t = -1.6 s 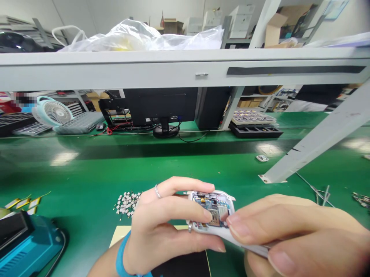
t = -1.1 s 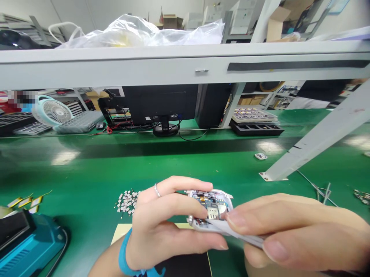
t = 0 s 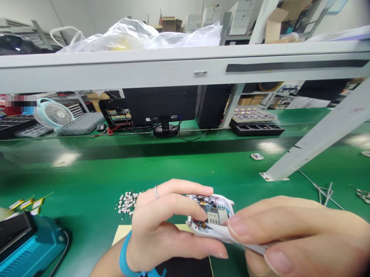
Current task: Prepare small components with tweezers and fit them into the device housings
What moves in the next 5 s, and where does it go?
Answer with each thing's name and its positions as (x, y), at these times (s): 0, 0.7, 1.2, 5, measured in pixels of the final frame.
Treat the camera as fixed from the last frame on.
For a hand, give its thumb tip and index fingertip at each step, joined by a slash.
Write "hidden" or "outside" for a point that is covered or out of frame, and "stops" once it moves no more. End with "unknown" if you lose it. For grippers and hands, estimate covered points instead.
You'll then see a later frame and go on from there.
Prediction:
white device housing with circuit board: (211, 215) (211, 216) (206, 204) hidden
left hand: (233, 262)/(207, 220) (229, 264)/(209, 216) (218, 220)/(208, 203) unknown

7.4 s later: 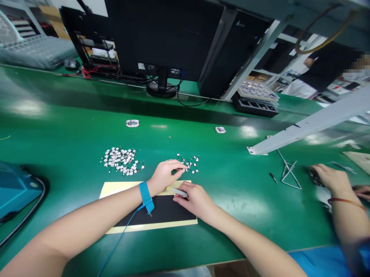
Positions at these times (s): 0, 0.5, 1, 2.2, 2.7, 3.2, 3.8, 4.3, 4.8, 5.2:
metal tweezers: (180, 193) (200, 169) (200, 171) (206, 171) (201, 171) (184, 186) (177, 201) (171, 204) (173, 198) (198, 176)
small white wired component: hidden hidden hidden hidden hidden hidden (146, 166) (180, 170) (180, 169) (185, 178)
left hand: (184, 169)/(188, 168) (185, 173)/(190, 170) (186, 175)/(191, 172) (188, 176)/(193, 168) (189, 179)/(195, 165) (129, 157)/(131, 151) (145, 165)/(146, 164) (179, 170)/(183, 168) (178, 171)/(180, 166) (183, 180)/(185, 172)
right hand: (176, 198)/(175, 197) (189, 174)/(191, 178) (188, 175)/(190, 179) (189, 175)/(196, 179) (189, 177)/(191, 178) (188, 183)/(178, 179) (180, 198)/(175, 191) (180, 199)/(175, 194) (178, 199)/(176, 198) (187, 181)/(188, 183)

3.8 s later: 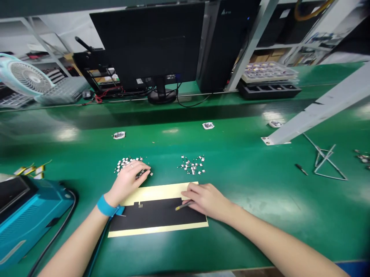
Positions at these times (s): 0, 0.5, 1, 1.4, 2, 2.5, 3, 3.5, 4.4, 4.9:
metal tweezers: (186, 205) (181, 208) (182, 202) (202, 177) (200, 177) (204, 172) (201, 172) (185, 196) (181, 202) (179, 193)
small white wired component: (151, 172) (183, 173) (183, 172) (188, 181) (188, 183) (189, 183) (189, 182) hidden hidden hidden
small white wired component: hidden (151, 172) (151, 172) (151, 172) (151, 172) (151, 172) (151, 172) (153, 172) (166, 175) (174, 176)
left hand: (149, 172)/(151, 171) (183, 173)/(186, 170) (182, 174)/(183, 169) (187, 183)/(187, 175) (187, 186)/(191, 174) (189, 188)/(192, 175) (191, 187)/(194, 174) (150, 173)/(151, 172) (166, 181)/(168, 180) (171, 177)/(176, 177)
right hand: (188, 201)/(183, 195) (189, 202)/(183, 198) (186, 202)/(184, 201) (191, 183)/(193, 186) (189, 185)/(192, 188) (190, 184)/(197, 186) (189, 182)/(191, 179) (184, 195)/(185, 191) (185, 201)/(181, 199) (181, 201)/(182, 200)

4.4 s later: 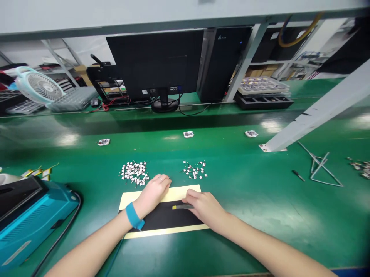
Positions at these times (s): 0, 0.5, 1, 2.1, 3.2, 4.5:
metal tweezers: (183, 207) (181, 198) (192, 176) (190, 178) (193, 179) (194, 173)
small white wired component: (169, 179) (177, 180) (181, 182) stops
left hand: (169, 185)/(171, 185) (174, 181)/(179, 181) (181, 184)/(183, 179) (182, 187)/(184, 175) (181, 186)/(181, 176) (182, 186)/(181, 177)
right hand: (187, 206)/(184, 204) (184, 205)/(184, 205) (184, 183)/(185, 187) (184, 188)/(186, 189) (183, 184)/(186, 187) (181, 182)/(185, 181)

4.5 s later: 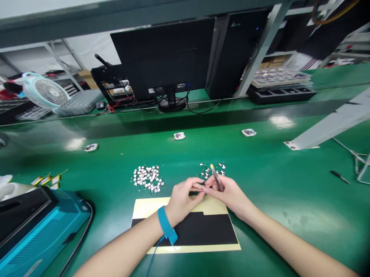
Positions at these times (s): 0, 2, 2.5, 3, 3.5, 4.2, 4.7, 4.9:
metal tweezers: (217, 178) (198, 223) (213, 205) (218, 184) (218, 186) (217, 188) (222, 185) (222, 184)
small white wired component: hidden hidden (199, 187) (202, 188) (204, 193) stops
right hand: (203, 189)/(205, 187) (207, 221)/(205, 217) (206, 214)/(209, 208) (205, 193)/(208, 195) (205, 196)/(208, 197) (206, 197)/(209, 199) (208, 195)/(220, 198) (208, 197)/(218, 198)

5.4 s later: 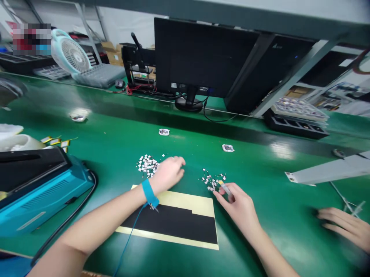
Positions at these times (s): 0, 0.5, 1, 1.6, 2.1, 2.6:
metal tweezers: (226, 189) (195, 224) (191, 226) (191, 220) (228, 187) (219, 190)
small white wired component: (163, 155) (178, 167) (198, 182) (205, 187) (206, 190) (205, 193)
left hand: (182, 171)/(184, 167) (168, 159)/(174, 158) (199, 184)/(206, 183) (205, 188)/(210, 186) (205, 191)/(209, 185) (206, 195)/(211, 191)
right hand: (214, 193)/(220, 197) (194, 227)/(190, 214) (200, 224)/(191, 211) (197, 221)/(191, 214) (212, 191)/(213, 195) (207, 194)/(208, 198)

